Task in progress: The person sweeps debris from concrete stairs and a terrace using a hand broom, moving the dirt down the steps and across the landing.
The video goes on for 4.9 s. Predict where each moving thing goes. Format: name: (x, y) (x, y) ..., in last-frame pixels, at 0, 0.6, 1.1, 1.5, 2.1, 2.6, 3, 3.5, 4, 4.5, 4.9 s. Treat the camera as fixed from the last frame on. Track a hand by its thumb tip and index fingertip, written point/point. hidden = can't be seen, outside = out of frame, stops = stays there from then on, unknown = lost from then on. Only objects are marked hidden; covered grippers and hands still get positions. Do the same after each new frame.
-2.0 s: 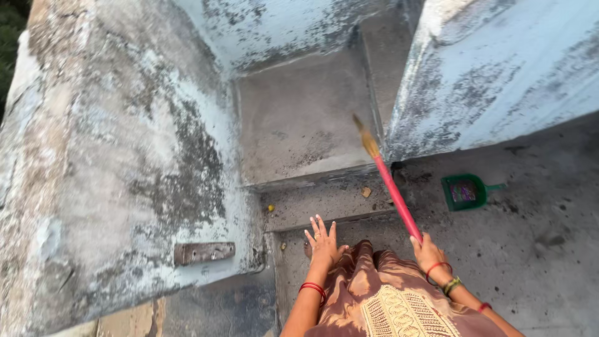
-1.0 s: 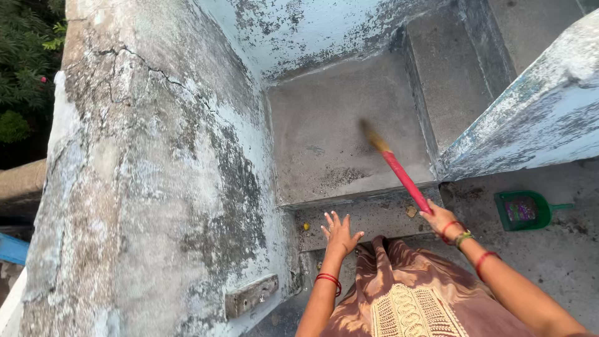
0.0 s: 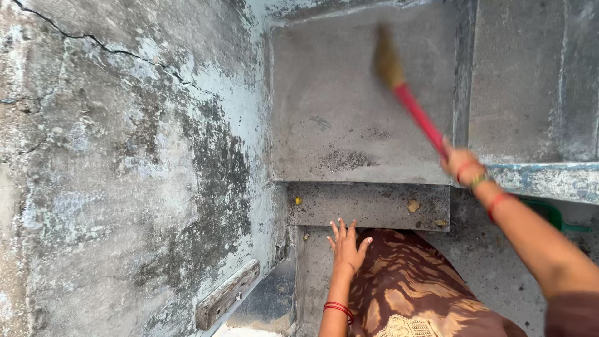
grass hand broom with pink handle: (406, 96) (420, 76) (323, 136) (337, 79) (310, 91) (371, 148) (373, 160) (398, 141) (337, 209) (435, 165) (410, 202)
left hand: (372, 238)/(353, 219) (369, 239)/(348, 224) (361, 248)/(338, 235) (349, 246)/(329, 236) (337, 243)/(319, 235) (345, 247)/(325, 238) (359, 264)/(335, 253) (374, 275)/(348, 263) (387, 320)/(359, 304) outside outside/(388, 335)
right hand: (440, 150)/(446, 159) (441, 136)/(453, 118) (374, 150)/(383, 149) (405, 119)/(401, 95) (366, 122)/(357, 107) (475, 192)/(450, 171) (446, 202)/(433, 180) (484, 187)/(488, 178) (386, 213)/(402, 214) (475, 208)/(481, 183) (486, 228)/(466, 210)

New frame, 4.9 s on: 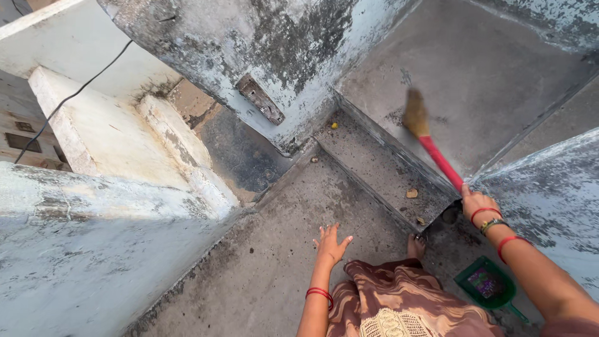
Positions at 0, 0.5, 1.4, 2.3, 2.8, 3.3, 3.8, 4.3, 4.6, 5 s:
grass hand broom with pink handle: (430, 146) (462, 132) (424, 187) (361, 127) (388, 157) (363, 108) (407, 95) (431, 89) (415, 50) (480, 40)
left hand: (351, 238)/(336, 223) (377, 230)/(360, 216) (381, 221)/(363, 208) unknown
right hand: (466, 196)/(462, 179) (476, 181)/(487, 169) (472, 243)/(472, 222) (385, 177)/(388, 181) (368, 178)/(366, 187) (345, 144)/(353, 147) (366, 126)/(374, 133) (383, 108)/(390, 114) (373, 94)/(387, 94) (450, 79)/(452, 82)

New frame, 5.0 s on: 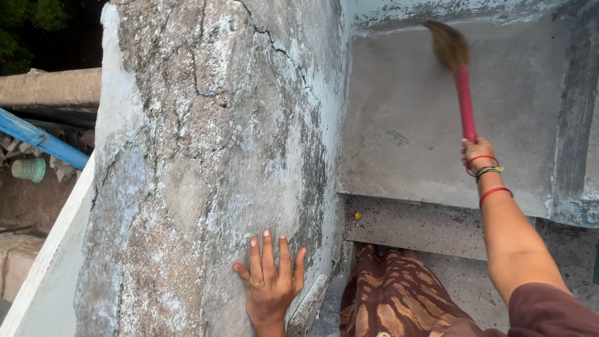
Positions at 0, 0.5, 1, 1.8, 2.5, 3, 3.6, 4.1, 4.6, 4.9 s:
grass hand broom with pink handle: (462, 80) (507, 118) (539, 155) (484, 228) (402, 253) (429, 306) outside (342, 329) (349, 307) (332, 303)
left hand: (301, 250)/(283, 239) (300, 247)/(281, 238) (295, 246)/(276, 237) (284, 273)/(277, 265) outside outside outside outside outside/(289, 332) (310, 336)/(294, 311)
right hand: (460, 137)/(462, 136) (455, 167)/(458, 169) (503, 185)/(498, 190) (457, 270)/(455, 273) (411, 313)/(421, 301) outside outside outside outside outside

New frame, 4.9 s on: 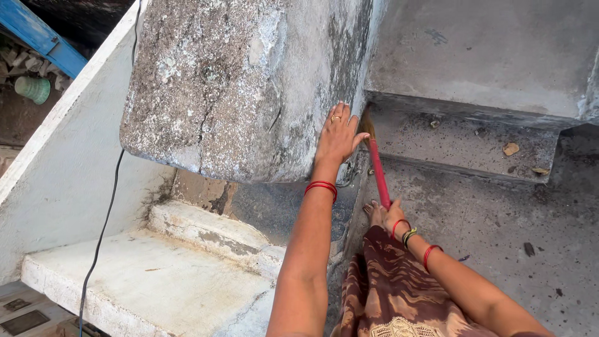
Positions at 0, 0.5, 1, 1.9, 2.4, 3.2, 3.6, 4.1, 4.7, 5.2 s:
grass hand broom with pink handle: (374, 154) (388, 143) (395, 148) (475, 191) (428, 149) (460, 168) (430, 163) (442, 162) (411, 171) (478, 192)
left hand: (368, 133)/(353, 114) (369, 132)/(355, 115) (365, 136)/(358, 123) (371, 132)/(361, 126) (372, 133)/(361, 127) (371, 133)/(361, 128) (372, 134)/(362, 129) (373, 134)/(363, 129) (372, 135)/(361, 129) (374, 135)/(363, 122)
right hand: (382, 203)/(393, 204) (388, 183)/(393, 187) (406, 191)/(413, 186) (440, 241)/(443, 244) (438, 205)/(449, 193) (421, 214)/(432, 209) (404, 214)/(418, 210) (447, 219)/(457, 220) (424, 232)/(433, 218) (456, 260)/(475, 257)

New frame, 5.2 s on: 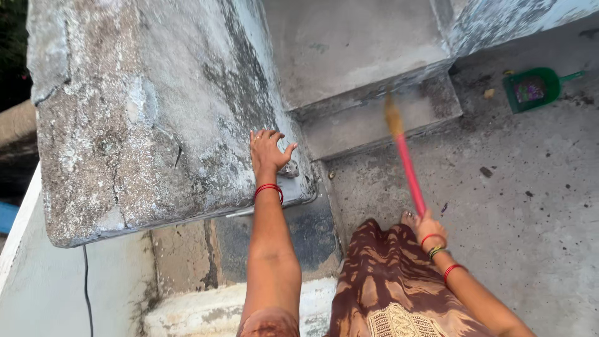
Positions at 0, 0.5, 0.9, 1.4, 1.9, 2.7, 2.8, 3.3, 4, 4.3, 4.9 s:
grass hand broom with pink handle: (403, 151) (362, 175) (404, 133) (428, 128) (509, 82) (509, 108) (510, 111) (527, 122) (374, 125) (340, 155) (353, 157)
left hand: (295, 144)/(283, 138) (361, 195)/(331, 168) (412, 229)/(384, 212) (435, 194)/(400, 185) (434, 194)/(399, 188) (441, 182)/(409, 179) (442, 180)/(410, 177) (442, 170)/(409, 166) (428, 224)/(396, 226) (421, 236)/(393, 240) (408, 246)/(383, 251)
right hand: (418, 213)/(431, 203) (393, 213)/(401, 208) (448, 161)/(448, 150) (468, 167)/(475, 161) (507, 123)/(510, 129) (525, 154)/(533, 138) (519, 160)/(528, 144) (540, 166)/(544, 153) (393, 161)/(395, 154) (384, 177)/(384, 162) (392, 190)/(396, 180)

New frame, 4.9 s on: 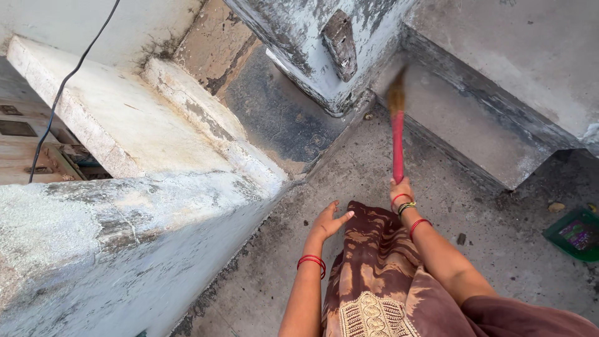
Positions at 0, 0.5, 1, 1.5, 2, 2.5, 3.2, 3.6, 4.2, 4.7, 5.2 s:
grass hand broom with pink handle: (398, 124) (538, 225) (385, 141) (344, 154) (337, 162) (347, 156) (286, 182) (265, 146) (269, 148) (258, 86) (245, 103)
left hand: (354, 215)/(335, 202) (357, 209)/(342, 191) (322, 206)/(313, 187) (289, 225)/(282, 207) (285, 227)/(279, 210) (284, 226)/(279, 212) (262, 213)/(258, 200) (218, 207)/(213, 195) (229, 199)/(226, 198) (238, 187)/(236, 187) (253, 162)/(247, 166)
right hand: (392, 177)/(404, 175) (487, 237)/(492, 247) (389, 195)/(403, 188) (341, 196)/(351, 198) (345, 205)/(354, 196) (367, 195)/(376, 186) (324, 200)/(325, 189) (310, 159)/(306, 144) (296, 119)/(289, 113) (314, 114)/(326, 105) (266, 128)/(271, 130)

